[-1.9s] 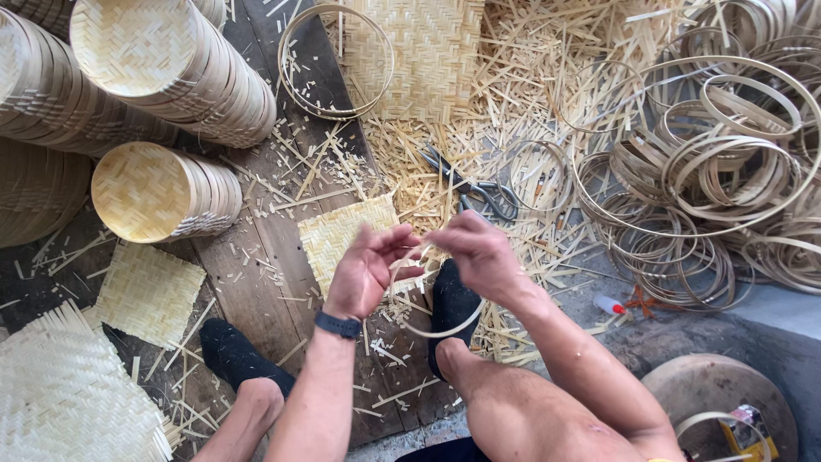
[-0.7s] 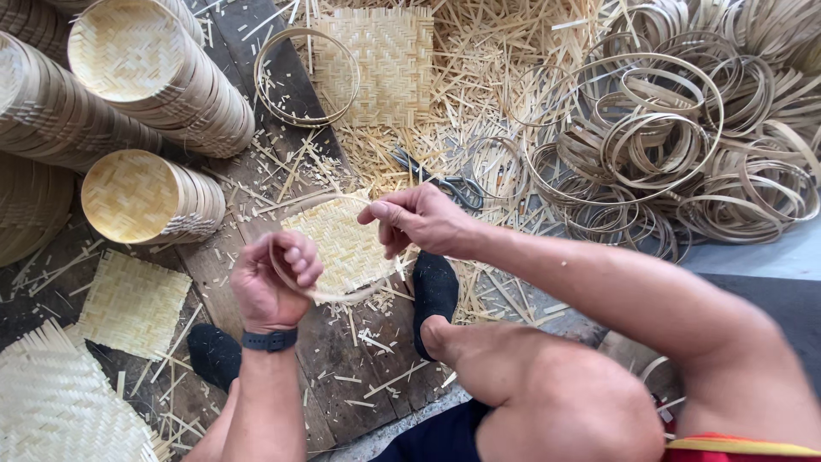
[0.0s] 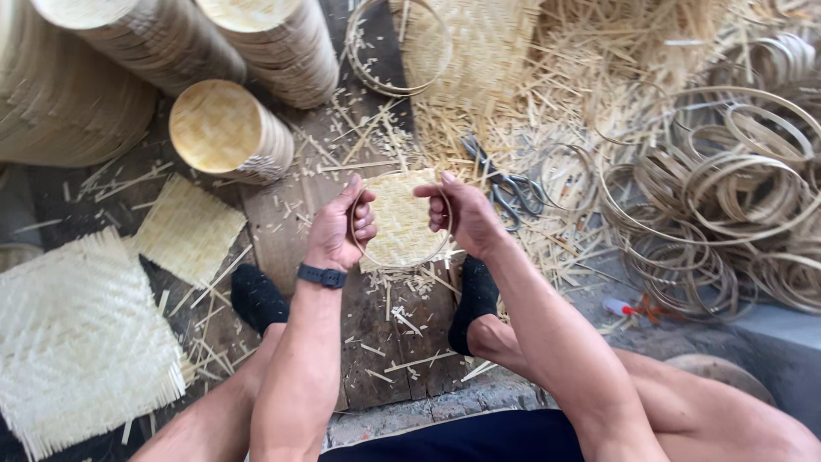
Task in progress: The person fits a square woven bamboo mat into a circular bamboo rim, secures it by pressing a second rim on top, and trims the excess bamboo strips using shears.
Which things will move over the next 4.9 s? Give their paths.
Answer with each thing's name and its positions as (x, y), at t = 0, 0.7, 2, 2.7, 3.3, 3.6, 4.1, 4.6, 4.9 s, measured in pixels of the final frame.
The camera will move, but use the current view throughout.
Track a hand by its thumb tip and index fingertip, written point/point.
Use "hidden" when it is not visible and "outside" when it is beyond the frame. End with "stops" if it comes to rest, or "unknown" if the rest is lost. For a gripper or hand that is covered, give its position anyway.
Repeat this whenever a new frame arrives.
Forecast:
thin bamboo rim: (400, 223) (403, 248) (395, 223) (398, 217) (405, 219) (408, 220) (406, 208) stops
left hand: (353, 179)/(364, 201) (369, 206)/(358, 226) (363, 224)/(356, 222) (363, 217)/(353, 214) (397, 185)/(394, 175) (407, 176)/(403, 175) (404, 166)/(398, 169) stops
right hand: (445, 175)/(421, 198) (419, 196)/(442, 214) (428, 211)/(431, 206) (432, 206)/(435, 200) (415, 223)/(421, 245) (403, 248)/(411, 264) (427, 185)/(436, 192) (432, 177)/(437, 193) (426, 182)/(435, 196)

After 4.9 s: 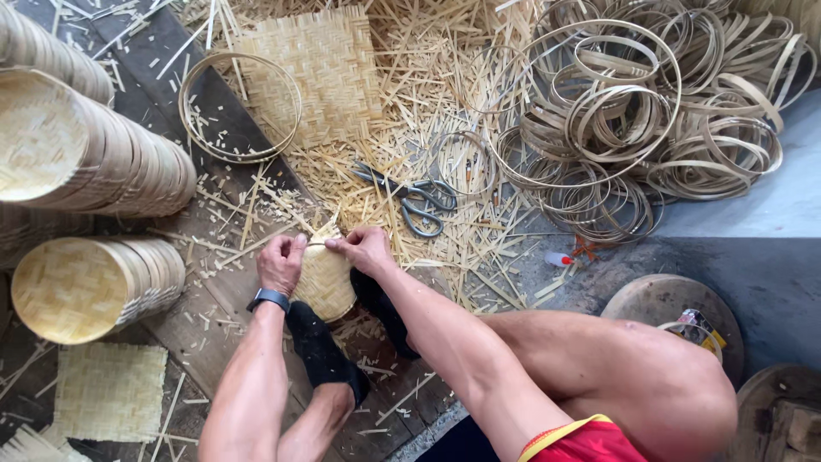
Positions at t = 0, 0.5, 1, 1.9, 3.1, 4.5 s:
thin bamboo rim: (319, 280) (320, 283) (293, 261) (296, 255) (323, 256) (320, 264)
small square woven bamboo mat: (321, 276) (322, 281) (296, 258) (295, 238) (320, 241) (310, 251)
round wooden mold: hidden hidden hidden (298, 257) (325, 259) (323, 266)
metal shears: (404, 194) (404, 194) (404, 194) (399, 186) (390, 233) (389, 220)
left hand: (302, 237)/(296, 246) (287, 238)/(292, 249) (295, 275)/(279, 267) (327, 255)/(289, 232) (350, 264)/(314, 239) (352, 270)/(309, 246)
right hand: (328, 245)/(345, 251) (331, 245)/(346, 256) (406, 153)/(420, 145) (415, 217)/(424, 187) (407, 238)/(414, 222) (399, 218)/(409, 199)

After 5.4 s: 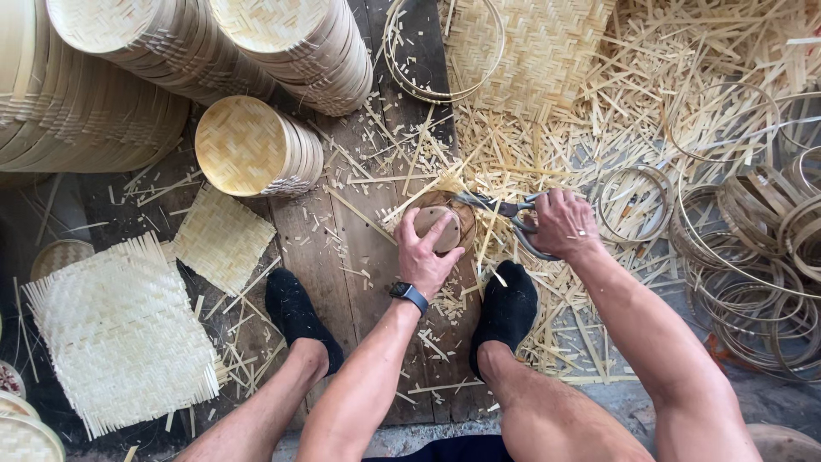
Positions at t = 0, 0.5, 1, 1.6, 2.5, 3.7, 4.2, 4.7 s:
metal shears: (509, 212) (503, 212) (495, 213) (492, 216) (494, 214) (539, 193) stops
left hand: (458, 251)/(449, 214) (460, 249)/(431, 202) (460, 246)/(450, 207) (450, 249)/(448, 206) (444, 256)/(460, 224) (438, 200)/(428, 199) (413, 230)/(403, 225) (416, 259)/(422, 250)
right hand: (527, 219)/(547, 202) (517, 221)/(542, 203) (504, 230)/(535, 202) (515, 225)/(531, 207) (509, 228)/(533, 206) (465, 223)/(473, 224) (472, 233)/(474, 235) (462, 248)/(461, 255)

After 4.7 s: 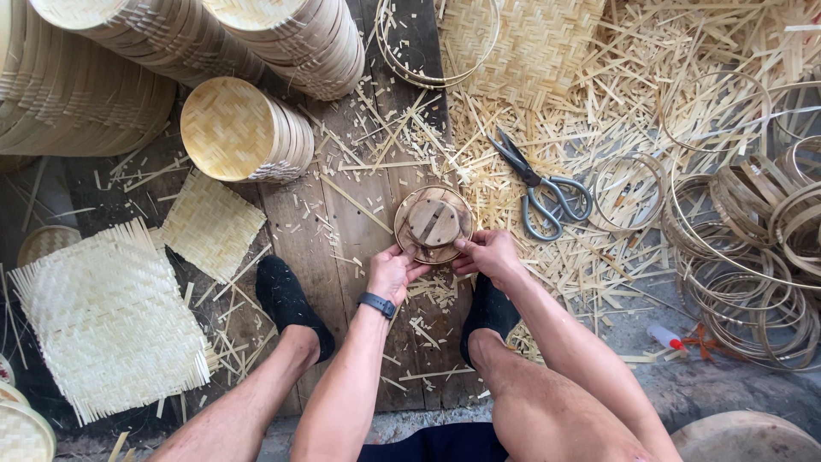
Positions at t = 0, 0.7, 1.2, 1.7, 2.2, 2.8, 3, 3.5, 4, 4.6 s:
thin bamboo rim: (432, 226) (436, 225) (440, 220) (396, 225) (388, 216) (216, 125) stops
small square woven bamboo mat: hidden hidden hidden (396, 225) (388, 216) (216, 125) stops
round wooden mold: (432, 223) (449, 228) (451, 226) (468, 220) (467, 247) (460, 250) (460, 251) (428, 237) (411, 228) (410, 219)
left hand: (410, 249)/(416, 241) (441, 235)/(429, 203) (431, 224)/(432, 202) (361, 199)/(371, 210) (425, 231)/(421, 217) (240, 173)/(248, 156) (241, 170)/(248, 155) (401, 240)/(399, 234) (378, 234)/(375, 224) (370, 238)/(367, 229)
right hand: (456, 239)/(455, 246) (435, 247)/(466, 218) (432, 250)/(461, 219) (480, 237)/(480, 217) (474, 261)/(479, 240) (467, 263)/(474, 242) (469, 264)/(474, 240) (453, 258)/(439, 232) (636, 236)/(669, 221) (712, 324)/(735, 312)

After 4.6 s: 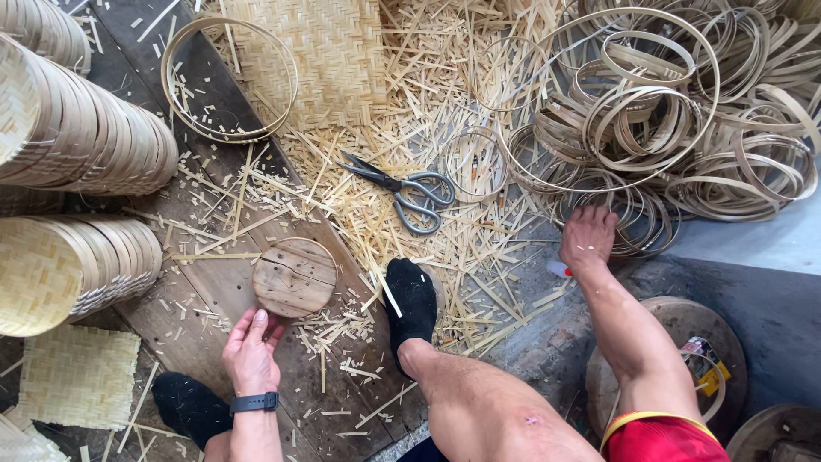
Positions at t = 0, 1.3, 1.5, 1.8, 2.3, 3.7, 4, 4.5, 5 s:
bunch of small bamboo rims: (616, 212) (443, 225) (432, 226) (435, 230) (414, 244) (442, 226) (521, 211) (534, 197) (515, 157)
thin bamboo rim: hidden hidden hidden hidden hidden (444, 227) (485, 214) (435, 214) (388, 214)
left hand: (261, 315)/(255, 309) (366, 294)/(349, 273) (426, 274)/(413, 248) (418, 270)/(419, 261) (423, 272)/(404, 246) (396, 257)/(384, 236) (439, 191)/(425, 156) (379, 219)/(392, 211) (338, 230)/(349, 224)
right hand: (575, 234)/(585, 216) (461, 241)/(448, 231) (442, 253)/(432, 235) (447, 243)/(436, 234) (433, 260)/(419, 256) (469, 245)/(468, 236) (514, 232)/(520, 223) (537, 203)/(518, 214) (476, 194)/(484, 183)

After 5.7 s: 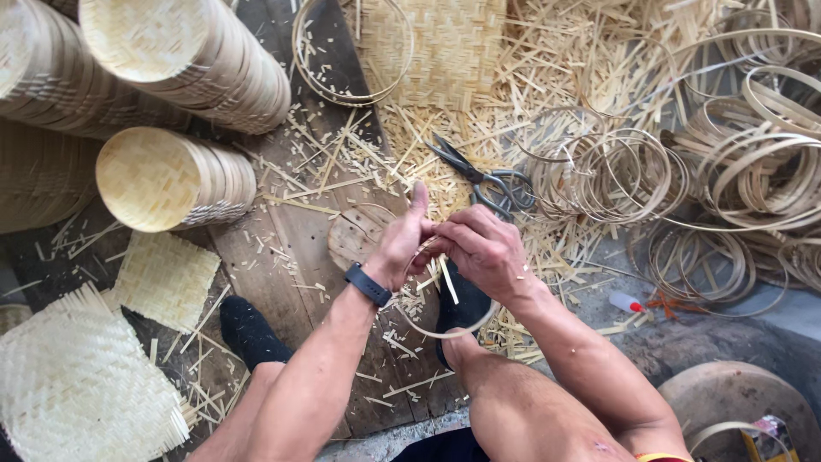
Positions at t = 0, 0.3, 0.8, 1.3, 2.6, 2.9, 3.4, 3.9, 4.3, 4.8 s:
thin bamboo rim: (443, 289) (437, 285) (402, 238) (406, 251) (472, 200) (462, 187) (461, 178) (460, 169) stops
small square woven bamboo mat: (166, 278) (166, 278) (166, 278) (166, 278) (159, 275) (149, 292) (322, 236) (366, 237) (359, 236) (367, 230)
left hand: (414, 184)/(432, 235) (382, 201)/(406, 247) (332, 208)/(355, 214) (365, 201)/(357, 224) (191, 290)/(144, 340) (141, 323)/(142, 326) (295, 271)/(282, 261) (344, 257)/(332, 253) (340, 259)/(328, 265) (350, 267)/(343, 271)
right hand: (439, 241)/(435, 227) (422, 240)/(416, 234) (451, 209)/(428, 220) (430, 202)/(451, 234) (481, 225)/(478, 228) (465, 229)/(465, 231) (449, 212)/(429, 217) (400, 231)/(410, 221) (376, 275)/(360, 249) (377, 275)/(365, 255)

